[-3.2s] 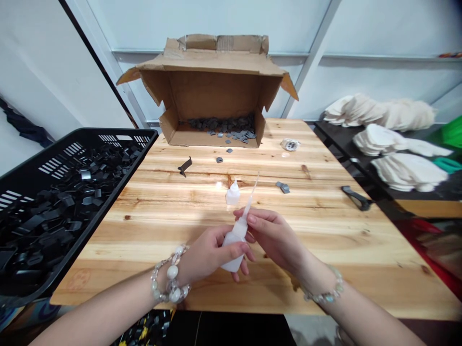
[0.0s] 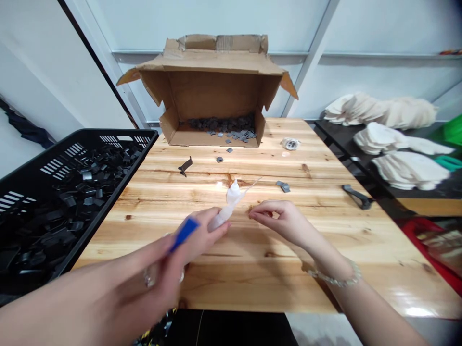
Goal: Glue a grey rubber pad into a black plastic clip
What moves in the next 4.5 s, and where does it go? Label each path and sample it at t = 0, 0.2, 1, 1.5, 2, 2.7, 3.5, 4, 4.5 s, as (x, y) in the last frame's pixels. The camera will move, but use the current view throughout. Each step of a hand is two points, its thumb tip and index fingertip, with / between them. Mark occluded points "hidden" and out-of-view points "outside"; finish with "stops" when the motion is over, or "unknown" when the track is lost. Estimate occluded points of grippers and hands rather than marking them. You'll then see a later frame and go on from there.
white plastic glue bottle: (222, 217) (222, 219) (231, 234) (223, 225) (232, 236) (233, 237) (244, 250) (204, 190) (225, 165)
thin translucent glue nozzle tip: (243, 193) (241, 194) (249, 199) (233, 185) (248, 199) (249, 198) (279, 175) (287, 172) (293, 169)
left hand: (223, 226)/(223, 221) (234, 224)/(228, 226) (247, 236)/(243, 236) (238, 221)/(237, 223) (248, 235)/(243, 238) (248, 236)/(243, 239) (258, 255)/(257, 255) (211, 187)/(211, 188) (233, 166)/(229, 171)
right hand: (250, 214)/(248, 219) (249, 212)/(244, 213) (249, 208)/(240, 207) (278, 180)/(273, 190) (246, 210)/(232, 209) (246, 210)/(234, 211) (275, 182)/(272, 184) (274, 183)/(265, 178) (288, 176)/(276, 170)

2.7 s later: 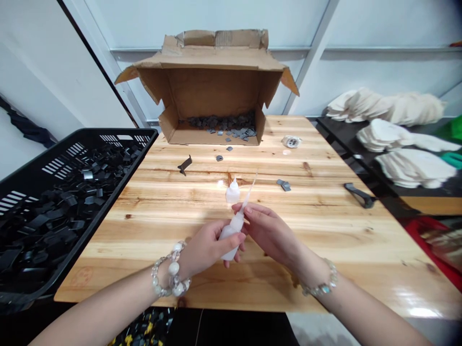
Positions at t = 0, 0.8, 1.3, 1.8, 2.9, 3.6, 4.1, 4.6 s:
white plastic glue bottle: (232, 236) (243, 250) (202, 189) (225, 164) (237, 163) stops
thin translucent glue nozzle tip: (248, 197) (278, 173) (286, 171) (294, 168) (237, 174) (235, 179) (238, 177) (240, 177)
left hand: (247, 236)/(242, 239) (257, 255)/(256, 254) (210, 186)/(210, 187) (232, 165)/(229, 170) (236, 199)/(236, 190) (236, 198)/(237, 192) (236, 198)/(236, 194) (235, 199)/(234, 195)
right hand: (244, 209)/(232, 211) (275, 180)/(272, 183) (274, 182)/(265, 177) (288, 174)/(276, 169) (241, 177)/(234, 174) (236, 182)/(228, 178) (231, 193)/(227, 180) (366, 184)/(359, 169)

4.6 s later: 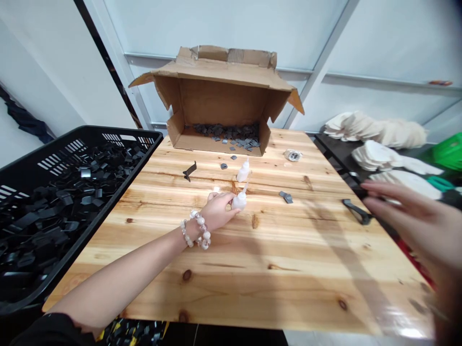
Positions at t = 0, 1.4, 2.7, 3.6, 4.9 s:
white plastic glue bottle: (239, 201) (238, 202) hidden (300, 190) (285, 228)
thin translucent glue nozzle tip: (245, 186) (243, 188) hidden (291, 166) (255, 185)
left hand: (240, 209)/(239, 205) (239, 209)/(239, 203) (232, 190)/(230, 181) (270, 175)/(264, 171) (264, 199)/(264, 198)
right hand: (370, 204)/(362, 188) (241, 191)/(245, 196) unknown

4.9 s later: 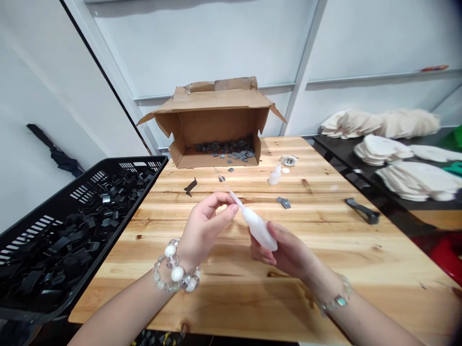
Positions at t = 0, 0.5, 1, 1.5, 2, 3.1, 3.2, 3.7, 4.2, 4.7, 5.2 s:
white plastic glue bottle: (260, 230) (259, 231) (258, 233) (261, 233) (259, 233) (273, 224) (281, 214) (276, 215) (266, 216) (263, 227) (264, 232)
thin translucent glue nozzle tip: (232, 194) (230, 197) (223, 199) (227, 202) (222, 202) (255, 183) (268, 168) (260, 175) (238, 186) (224, 199) (217, 205)
left hand: (238, 206)/(239, 205) (236, 205)/(237, 205) (237, 210)/(236, 214) (243, 213)/(239, 216) (244, 214)/(233, 218) (232, 204)/(241, 208) (232, 205)/(241, 205) (238, 211)/(233, 216) (189, 207)/(189, 213) (206, 223)/(212, 235) (209, 240)/(216, 256)
right hand: (268, 222)/(255, 243) (266, 224)/(252, 239) (266, 230)/(251, 239) (269, 231)/(259, 243) (266, 237)/(254, 238) (282, 224)/(263, 232) (289, 214)/(271, 225) (285, 212)/(269, 224) (267, 219)/(261, 220) (261, 238)/(258, 227) (260, 241)/(260, 232)

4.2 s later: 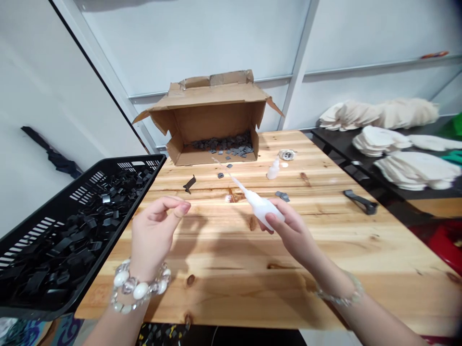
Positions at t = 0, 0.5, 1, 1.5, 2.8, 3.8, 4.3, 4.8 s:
white plastic glue bottle: (264, 210) (261, 220) (262, 225) (241, 231) (234, 254) (232, 255) (234, 252) (237, 248)
thin translucent glue nozzle tip: (236, 181) (222, 195) (215, 200) (213, 201) (226, 222) (241, 215) (244, 213) (248, 212)
grey square rubber pad: (283, 195) (283, 195) (283, 195) (283, 195) (285, 193) (243, 230) (239, 223) (238, 221)
left hand: (187, 203)/(187, 209) (205, 218)/(211, 229) (207, 234)/(215, 250) (240, 240)/(236, 217) (239, 253)/(244, 250) (241, 253)/(243, 248) (243, 251)/(243, 249) (243, 250)/(241, 244)
right hand: (265, 213)/(260, 214) (259, 231)/(256, 220) (258, 234)/(258, 225) (241, 244)/(234, 231) (283, 193)/(284, 194) (246, 231)/(247, 226) (241, 225)/(246, 220) (242, 224)/(240, 221)

